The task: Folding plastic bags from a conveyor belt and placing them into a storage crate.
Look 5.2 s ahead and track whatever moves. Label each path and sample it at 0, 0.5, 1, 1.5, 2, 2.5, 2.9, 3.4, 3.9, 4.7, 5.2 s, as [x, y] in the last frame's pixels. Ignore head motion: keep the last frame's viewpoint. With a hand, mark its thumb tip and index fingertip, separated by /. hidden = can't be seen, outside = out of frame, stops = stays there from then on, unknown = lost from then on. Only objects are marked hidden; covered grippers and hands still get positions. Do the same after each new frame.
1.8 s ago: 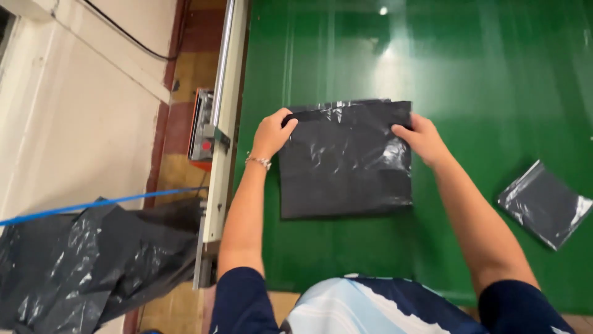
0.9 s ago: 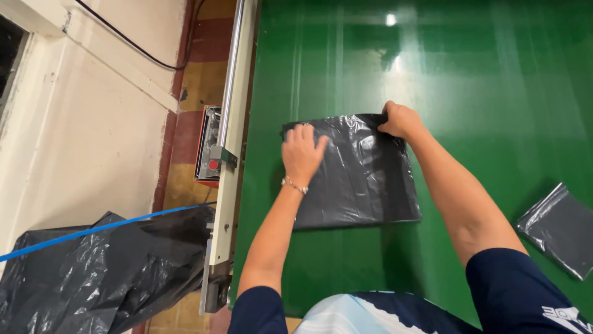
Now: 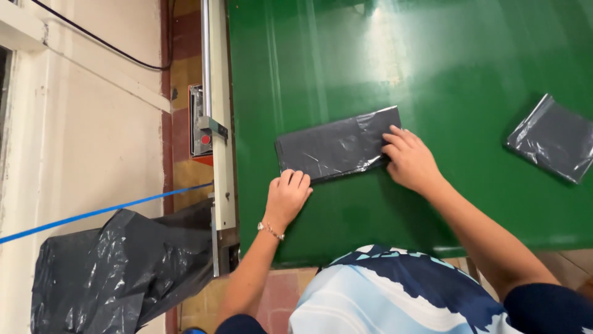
black plastic bag: [337, 146] [368, 153] [366, 147] [527, 139] [529, 132] [544, 136] outside outside outside stops
left hand: [311, 188]/[306, 177] [342, 142]/[350, 163] [352, 139]/[343, 134] [518, 127]/[504, 121] [525, 116]/[507, 114] [537, 120]/[525, 113] outside outside outside outside outside
right hand: [390, 163]/[381, 152] [371, 193]/[364, 185] [378, 158]/[377, 158] [553, 157]/outside [574, 142]/outside [592, 153]/outside outside outside outside outside outside

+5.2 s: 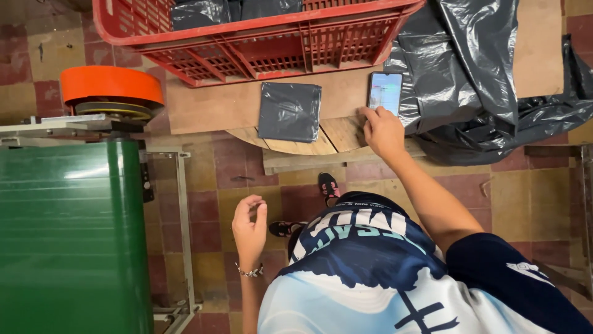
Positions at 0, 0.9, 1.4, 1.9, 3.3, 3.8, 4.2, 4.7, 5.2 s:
black plastic bag: hidden hidden hidden hidden [26, 266] [4, 271] [15, 265] [15, 264] [39, 238]
left hand: [262, 205]/[259, 198] [255, 207]/[252, 201] [246, 212]/[244, 206] [193, 280]/[189, 275] [136, 290]/[93, 291] [105, 301]/[88, 298] [93, 327]/[91, 319] [46, 216]/[49, 213] [5, 196]/[17, 191]
right hand: [369, 123]/[363, 112] [387, 118]/[382, 107] [371, 117]/[367, 103] [217, 238]/[213, 232] [107, 201]/[108, 175] [46, 207]/[22, 191] [92, 210]/[100, 208] [76, 241]/[67, 244] [82, 213]/[81, 191]

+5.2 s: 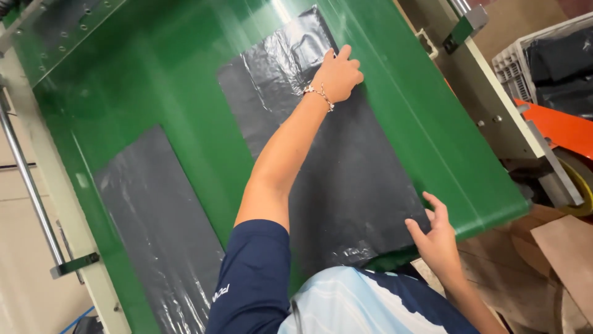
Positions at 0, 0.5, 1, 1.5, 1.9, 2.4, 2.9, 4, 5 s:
black plastic bag: [329, 153] [328, 153] [323, 165] [308, 165] [288, 116] [296, 92] [290, 93] [300, 118] [329, 141]
left hand: [344, 80]/[352, 85] [343, 80]/[351, 74] [323, 166]/[311, 143] [314, 219]/[311, 192] [213, 134]/[243, 126] [248, 118]/[244, 121] [302, 113]/[295, 100] [275, 159]/[273, 160] [305, 153]/[295, 155]
right hand: [409, 222]/[423, 196] [406, 216]/[423, 192] [404, 212]/[421, 208] [390, 197]/[404, 170] [325, 56]/[316, 55] [321, 44]/[335, 8] [306, 36]/[309, 25] [359, 116]/[342, 103] [351, 157]/[358, 144]

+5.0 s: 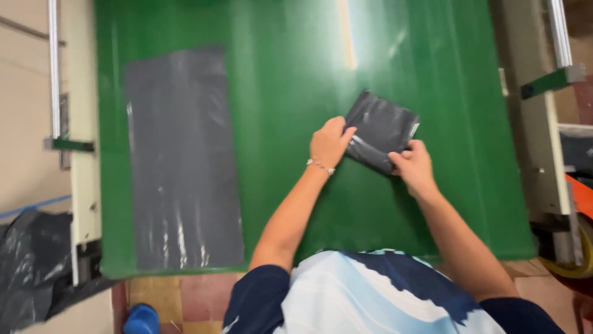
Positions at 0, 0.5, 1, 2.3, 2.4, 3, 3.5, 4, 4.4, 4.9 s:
black plastic bag: [183, 160] [187, 173] [194, 179] [212, 102] [212, 103] [207, 129] [199, 127] [207, 152] [230, 143] [228, 138]
left hand: [355, 131]/[343, 129] [254, 267]/[235, 228] [219, 245]/[211, 237] [148, 117]/[132, 119] [162, 114]/[138, 105] [117, 115]/[147, 113] [153, 161]/[151, 153] [184, 190]/[187, 191] [193, 143]/[188, 145] [199, 135]/[186, 131]
right hand: [392, 153]/[403, 145] [273, 244]/[268, 216] [223, 240]/[214, 213] [224, 61]/[231, 40] [224, 63]/[233, 35] [223, 139]/[206, 137] [220, 134]/[215, 134] [182, 198]/[172, 190] [231, 159]/[229, 157] [230, 150]/[235, 147]

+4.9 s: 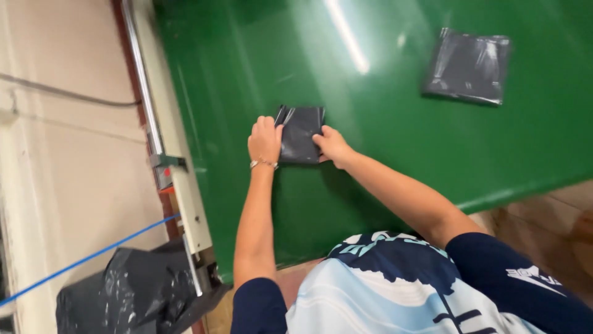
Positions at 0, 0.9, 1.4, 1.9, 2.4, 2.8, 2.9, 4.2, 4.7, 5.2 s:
black plastic bag: [299, 135] [469, 67] [463, 75] outside outside outside outside outside outside outside
left hand: [286, 128]/[274, 126] [443, 55]/[427, 59] [443, 60]/[420, 60] outside outside outside outside outside outside outside
right hand: [314, 137]/[315, 135] [500, 67]/[518, 41] [500, 73]/[523, 52] outside outside outside outside outside outside outside

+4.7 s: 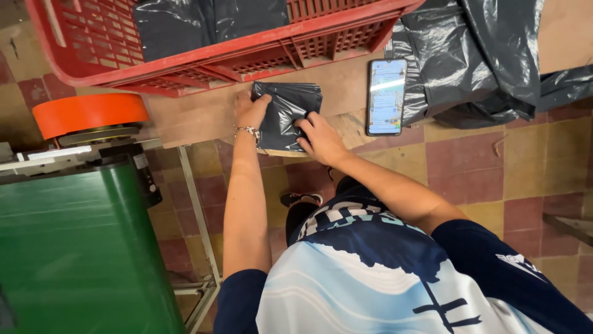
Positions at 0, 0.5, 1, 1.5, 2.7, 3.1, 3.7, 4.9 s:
black plastic bag: [286, 116] [300, 155] outside outside hidden hidden hidden hidden
black plastic bag: hidden [45, 287] [45, 287] [45, 287] [45, 287] [45, 287] [52, 305] [52, 304]
left hand: [269, 98]/[254, 95] [266, 165]/[252, 160] [128, 189]/[111, 178] [179, 203]/[182, 199] [162, 231]/[162, 227] [94, 291]/[93, 294] [77, 280]/[78, 281] [97, 259]/[65, 261]
right hand: [297, 139]/[295, 124] [308, 147]/[316, 132] outside outside unknown

